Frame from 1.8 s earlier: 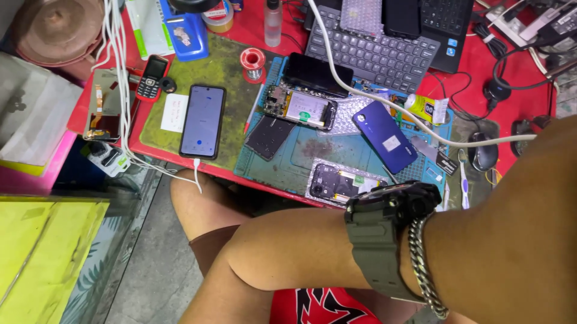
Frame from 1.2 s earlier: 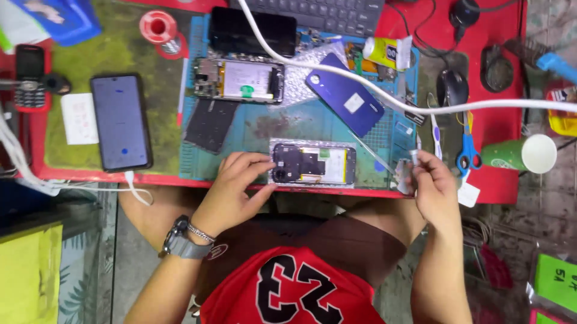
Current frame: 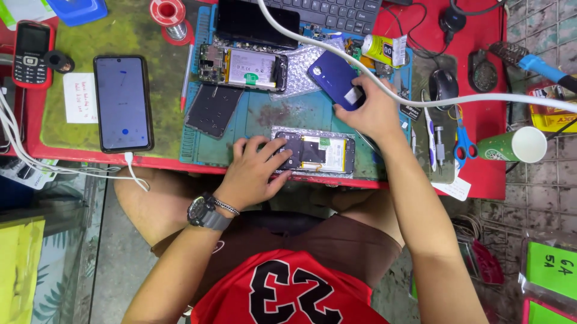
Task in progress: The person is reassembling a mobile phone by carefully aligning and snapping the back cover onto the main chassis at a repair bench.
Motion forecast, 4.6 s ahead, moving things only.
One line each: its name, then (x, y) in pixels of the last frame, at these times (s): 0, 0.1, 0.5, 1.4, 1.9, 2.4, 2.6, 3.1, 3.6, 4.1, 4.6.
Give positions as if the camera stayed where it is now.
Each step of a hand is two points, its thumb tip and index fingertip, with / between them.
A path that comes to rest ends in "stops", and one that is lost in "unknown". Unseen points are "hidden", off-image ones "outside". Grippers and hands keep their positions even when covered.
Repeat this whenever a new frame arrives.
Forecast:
blue phone back cover: (341, 82) (344, 79) (358, 125) (353, 142) (347, 141) (305, 146) (298, 149) (292, 150) stops
phone chassis with black screen: (314, 153) (314, 153) (314, 153) (314, 153) (313, 149) (303, 156) stops
left hand: (288, 173)/(289, 154) (287, 174)/(290, 154) (309, 154)/(314, 147) (312, 173)/(310, 173) (305, 160)/(309, 158) (300, 162)/(295, 153) (301, 163)/(291, 153) (301, 168)/(284, 145) (300, 169)/(283, 152) (294, 168)/(282, 154) (293, 169)/(296, 168)
right hand: (337, 109)/(354, 84) (343, 105)/(360, 80) (371, 141)/(367, 121) (350, 170)/(361, 146) (344, 169)/(353, 144) (323, 170)/(328, 146) (321, 170)/(323, 147) (314, 171)/(316, 147) (313, 175)/(317, 149) (315, 175)/(315, 149) (310, 175)/(313, 149)

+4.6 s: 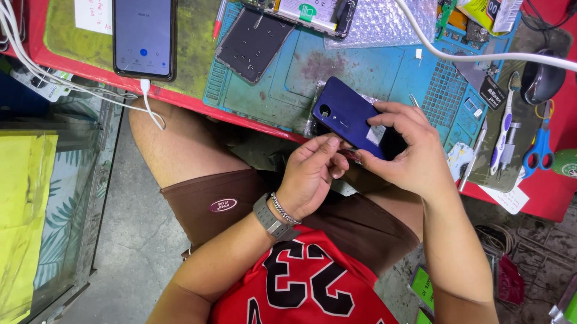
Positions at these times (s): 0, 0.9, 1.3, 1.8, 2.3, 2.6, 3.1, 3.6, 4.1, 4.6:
left hand: (335, 140)/(339, 139) (342, 142)/(339, 136) (338, 140)/(327, 131) (334, 138)/(330, 132) (334, 140)/(332, 133) (331, 139)/(331, 136) (332, 141)/(329, 136) (333, 147)/(330, 137) (312, 155)/(311, 144) (313, 139)/(320, 121)

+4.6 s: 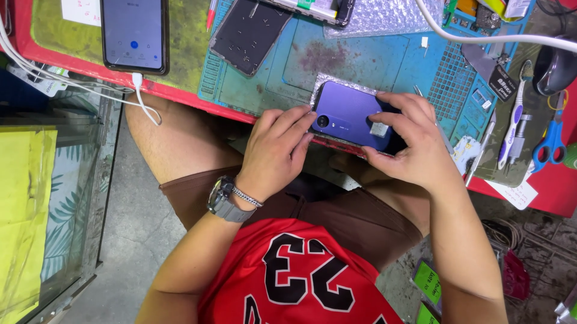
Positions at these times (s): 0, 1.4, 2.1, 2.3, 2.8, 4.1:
blue phone back cover: (358, 116) (357, 114) (352, 114) (353, 114) (398, 89) (376, 119)
phone chassis with black screen: (357, 118) (357, 115) (352, 116) (353, 116) (397, 92) (380, 119)
left hand: (310, 133)/(317, 114) (315, 129)/(312, 128) (316, 136)/(320, 111) (316, 138)/(326, 87) (318, 135)/(330, 73) (372, 124)/(369, 77)
right hand: (365, 145)/(371, 118) (364, 146)/(370, 115) (360, 150)/(371, 114) (362, 150)/(371, 110) (403, 131)/(412, 92) (382, 150)/(381, 106)

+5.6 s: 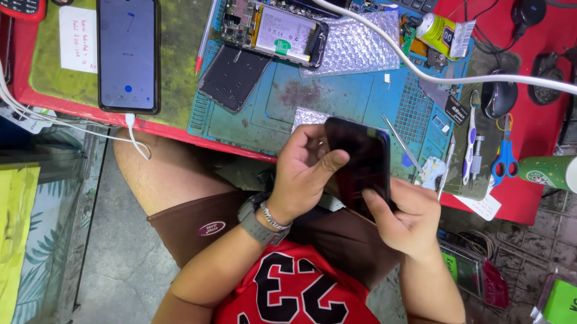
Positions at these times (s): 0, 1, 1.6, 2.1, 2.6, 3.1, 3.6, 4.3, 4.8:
blue phone back cover: (386, 167) (383, 162) (385, 130) (365, 131) (338, 135) (337, 135) (333, 116) (351, 121) (327, 132)
phone chassis with black screen: (359, 168) (382, 168) (384, 135) (365, 135) (338, 138) (336, 138) (332, 123) (351, 125) (327, 135)
left hand: (343, 158)/(332, 130) (394, 170)/(388, 148) (392, 135)/(388, 118) (369, 137)/(374, 120) (343, 142)/(349, 128) (344, 141)/(351, 129) (329, 126)/(330, 102) (336, 129)/(330, 114) (329, 137)/(336, 126)
right hand: (369, 195)/(367, 188) (384, 188)/(387, 185) (406, 147)/(420, 131) (381, 146)/(394, 129) (338, 148)/(345, 134) (340, 144)/(344, 138) (359, 132)/(363, 122) (375, 133)/(379, 123) (337, 144)/(340, 132)

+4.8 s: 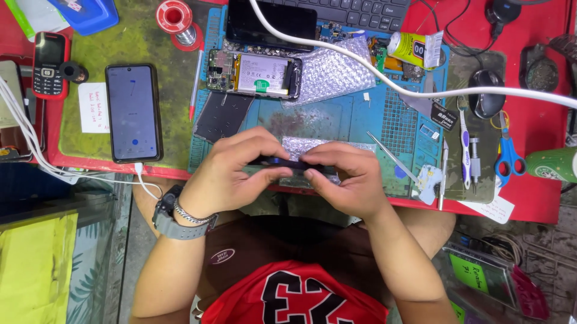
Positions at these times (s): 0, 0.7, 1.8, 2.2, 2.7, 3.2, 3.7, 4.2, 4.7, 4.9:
blue phone back cover: (290, 162) (292, 167) (349, 159) (348, 163) (349, 167) (348, 168) (347, 167) (348, 169) stops
phone chassis with black screen: (290, 165) (292, 170) (349, 164) (347, 168) (349, 171) (347, 172) (346, 170) (347, 171) stops
left hand: (289, 167)/(292, 157) (282, 168)/(285, 164) (347, 178)/(347, 149) (360, 177)/(362, 158) (362, 178)/(366, 163) (361, 177)/(365, 164) (360, 175)/(360, 163) (363, 176)/(364, 164) (364, 181)/(365, 169) (366, 182)/(367, 170)
right hand: (305, 170)/(305, 159) (309, 172)/(308, 166) (366, 173)/(367, 161) (364, 177)/(368, 163) (365, 177)/(369, 165) (366, 181)/(372, 165) (371, 181)/(375, 166) (372, 182)/(376, 171) (372, 184)/(378, 177) (373, 184)/(380, 179)

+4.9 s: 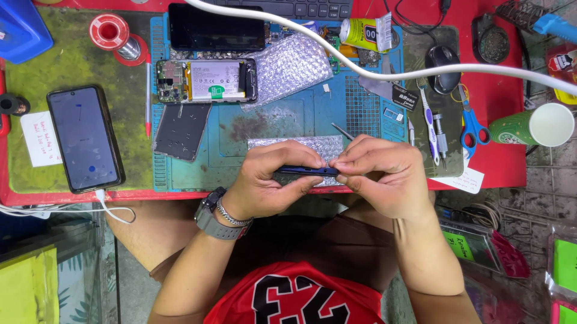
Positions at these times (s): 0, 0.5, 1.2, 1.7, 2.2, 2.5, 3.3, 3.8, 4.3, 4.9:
blue phone back cover: (307, 169) (307, 166) (346, 158) (350, 166) (350, 161) (346, 157) (345, 164) (343, 162) (339, 120) (303, 164)
phone chassis with black screen: (307, 172) (307, 169) (346, 161) (350, 168) (350, 164) (347, 160) (346, 167) (343, 165) (334, 145) (303, 168)
left hand: (323, 178)/(321, 166) (323, 174)/(323, 163) (340, 167)/(336, 153) (352, 173)/(351, 162) (349, 167)/(350, 157) (335, 165)/(336, 153) (333, 168)/(329, 168) (332, 165)/(328, 166) (308, 147)/(301, 129) (299, 171)/(296, 159)
right hand: (334, 177)/(339, 172) (336, 173)/(339, 167) (362, 167)/(361, 150) (363, 171)/(362, 163) (358, 167)/(359, 156) (359, 163)/(362, 151) (341, 165)/(342, 165) (339, 164)/(339, 162) (346, 162)/(351, 154) (309, 171)/(304, 161)

